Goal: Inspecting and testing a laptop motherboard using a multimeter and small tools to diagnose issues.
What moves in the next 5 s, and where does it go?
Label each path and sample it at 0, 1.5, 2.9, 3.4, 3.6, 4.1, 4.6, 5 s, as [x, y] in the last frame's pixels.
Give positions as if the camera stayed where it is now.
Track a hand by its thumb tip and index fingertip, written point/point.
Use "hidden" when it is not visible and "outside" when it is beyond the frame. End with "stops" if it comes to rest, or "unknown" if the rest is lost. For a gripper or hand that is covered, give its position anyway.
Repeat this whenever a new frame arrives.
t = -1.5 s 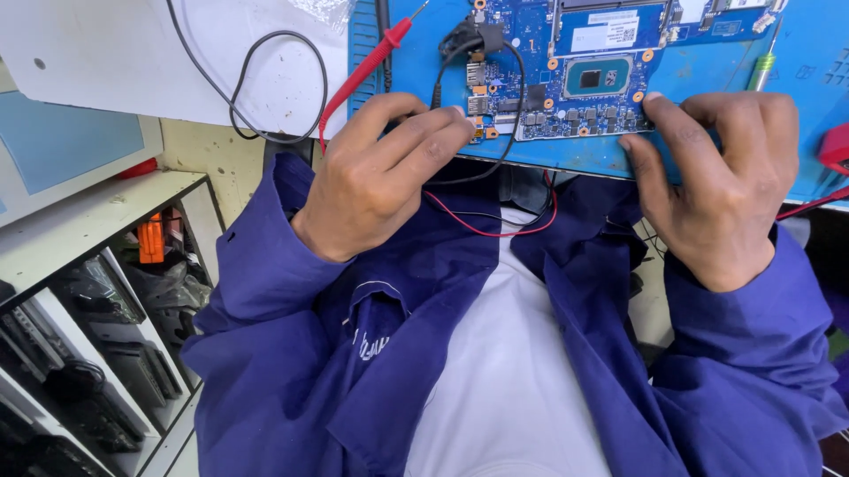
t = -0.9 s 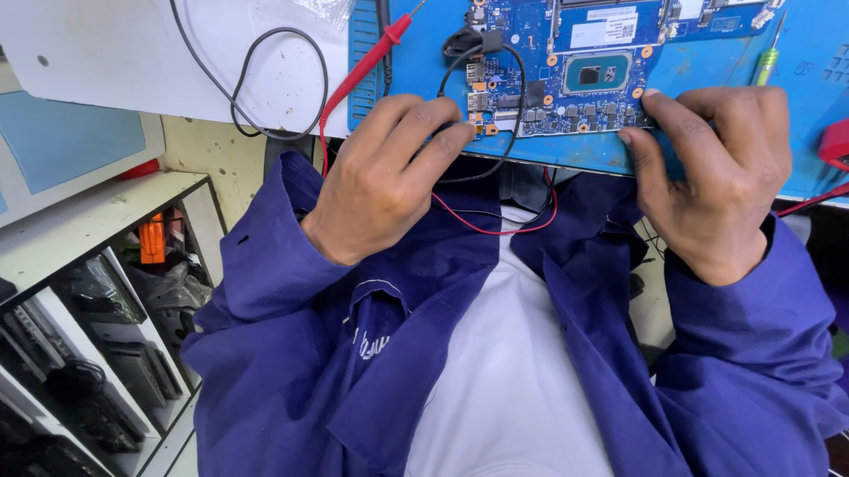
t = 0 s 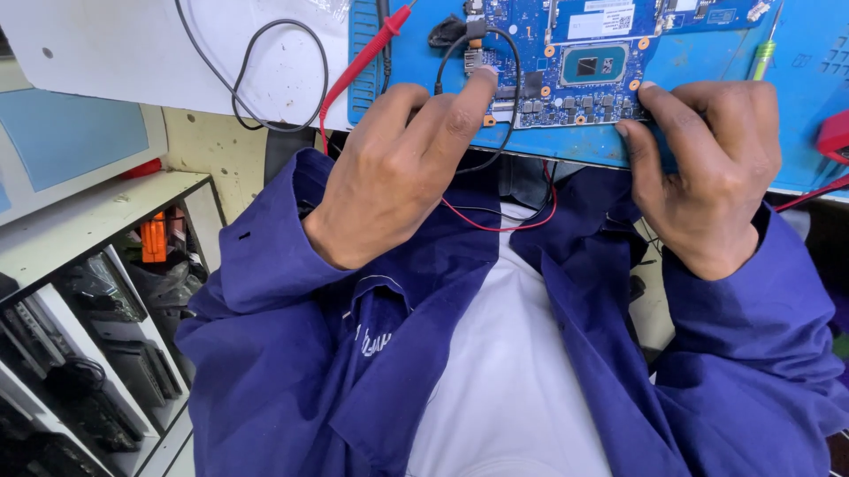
blue laptop motherboard: [594, 24] [603, 41] [570, 5] [576, 13] [572, 15] outside outside [588, 28]
black power plug with cable: [439, 89] [449, 131] [394, 135] [403, 142] [399, 142] [402, 128] [409, 139] [425, 144]
left hand: [470, 101]/[493, 76] [453, 128]/[451, 122] [407, 140]/[368, 148] [412, 148]/[378, 158] [411, 147]/[374, 157] [405, 144]/[372, 145] [418, 154]/[381, 148] [436, 145]/[419, 164]
right hand: [624, 112]/[646, 89] [642, 136]/[661, 108] unknown

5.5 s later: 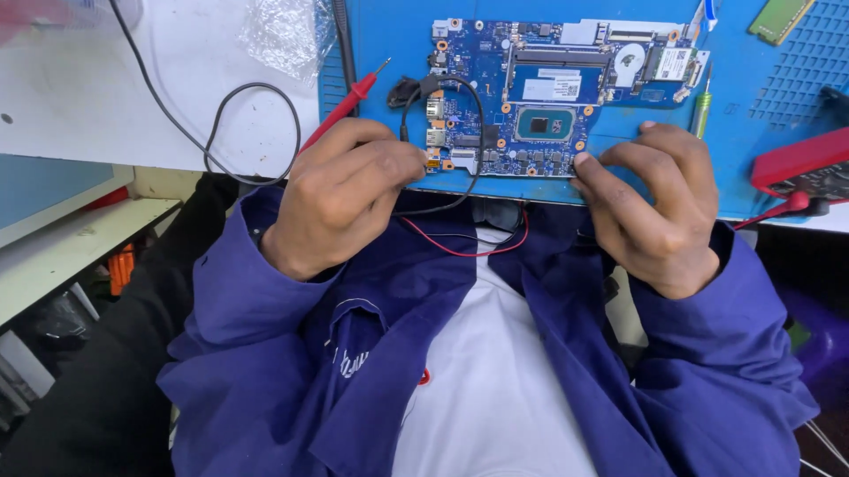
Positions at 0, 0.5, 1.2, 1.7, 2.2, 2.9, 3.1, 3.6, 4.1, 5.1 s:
black power plug with cable: [405, 136] [397, 122] [397, 122] [397, 122] [397, 122] [397, 122] [397, 122] [397, 122] [402, 151] [405, 159]
green precision screwdriver: [700, 114] [723, 83] [747, 97] [760, 104] stops
left hand: [397, 150]/[417, 167] [428, 150]/[414, 156] [424, 175]/[412, 161] [424, 181]/[415, 160] [426, 177]/[414, 158] [427, 184]/[411, 162] [426, 184]/[410, 162] [424, 181]/[410, 158] [409, 155]/[405, 109] [400, 213]/[436, 197]
right hand: [581, 170]/[580, 159] [724, 108]/[704, 99] [760, 90]/[737, 66] [510, 214]/[542, 122] [570, 171]/[571, 164] [552, 124]/[571, 142] [553, 119]/[571, 146] [554, 124]/[567, 144] [600, 168]/[605, 148] [566, 163]/[583, 149]

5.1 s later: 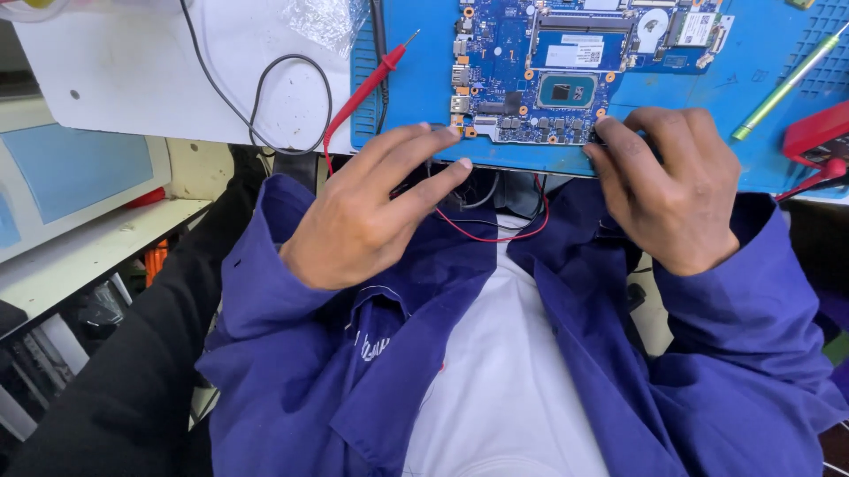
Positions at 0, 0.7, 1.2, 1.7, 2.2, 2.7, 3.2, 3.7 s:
green precision screwdriver: [788, 85] [788, 85] [788, 85] [788, 85] [787, 119] outside hidden hidden
red multimeter probe: [366, 89] [366, 89] [366, 89] [366, 89] [366, 89] [366, 89] [364, 92] [327, 87]
left hand: [428, 180]/[462, 164] [441, 156]/[419, 130] [438, 159]/[423, 136] [434, 164]/[426, 137] [432, 171]/[427, 147] [430, 168]/[424, 152] [362, 127]/[344, 97] [325, 116]/[314, 89]
right hand: [589, 138]/[606, 124] [584, 148]/[611, 110] [585, 150]/[602, 130] [719, 124]/[755, 108] [771, 188]/[770, 169] outside outside [818, 206]/[807, 212]

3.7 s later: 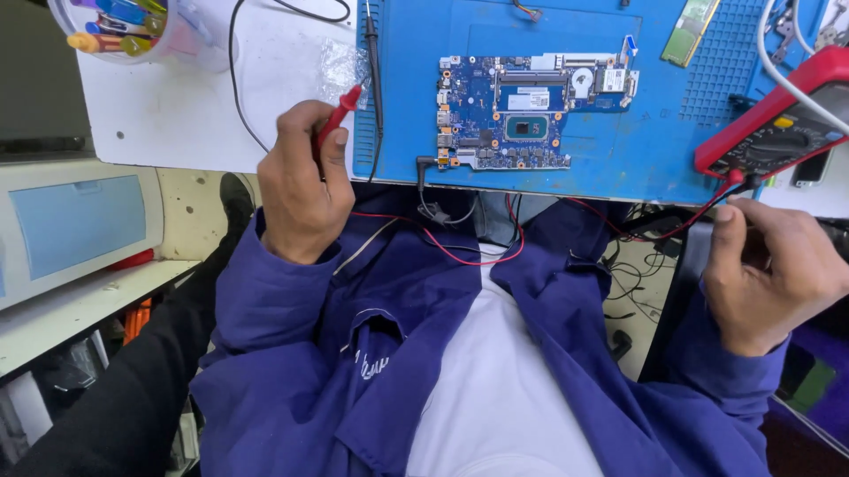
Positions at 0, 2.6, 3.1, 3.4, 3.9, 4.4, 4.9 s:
blue laptop motherboard: [528, 101] [528, 101] [528, 101] [528, 101] [525, 96] [525, 84] [526, 85]
red multimeter probe: [334, 119] [341, 253] [352, 99] [343, 129] [344, 134] [347, 132] [351, 129]
black multimeter probe: [374, 66] [811, 308] [682, 162] [665, 128] [654, 114] [648, 110] [641, 111]
left hand: [336, 132]/[327, 113] [299, 248]/[336, 269] [349, 115]/[376, 97] [402, 144]/[391, 136] [411, 154]/[383, 141] [408, 151]/[383, 137] [404, 142]/[386, 141]
right hand: [734, 196]/[729, 205] [838, 372]/[809, 258] [648, 149]/[622, 131] [637, 116]/[628, 89] [587, 110]/[629, 85] [563, 132]/[623, 74] [561, 130]/[621, 77]

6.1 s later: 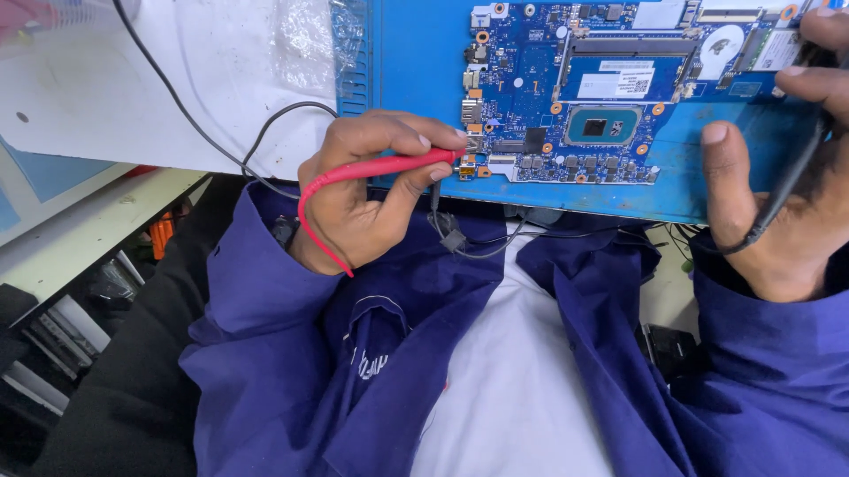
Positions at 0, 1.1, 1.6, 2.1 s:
red multimeter probe: [401, 163] [403, 149] stops
black multimeter probe: [812, 143] [806, 150] outside [768, 188]
left hand: [442, 163]/[414, 143] [449, 143]/[430, 134] [448, 142]/[427, 131] [444, 140]/[418, 129]
right hand: [723, 126]/[785, 77] [722, 130]/[784, 76] [804, 189]/[815, 123] [719, 165]/[755, 139]

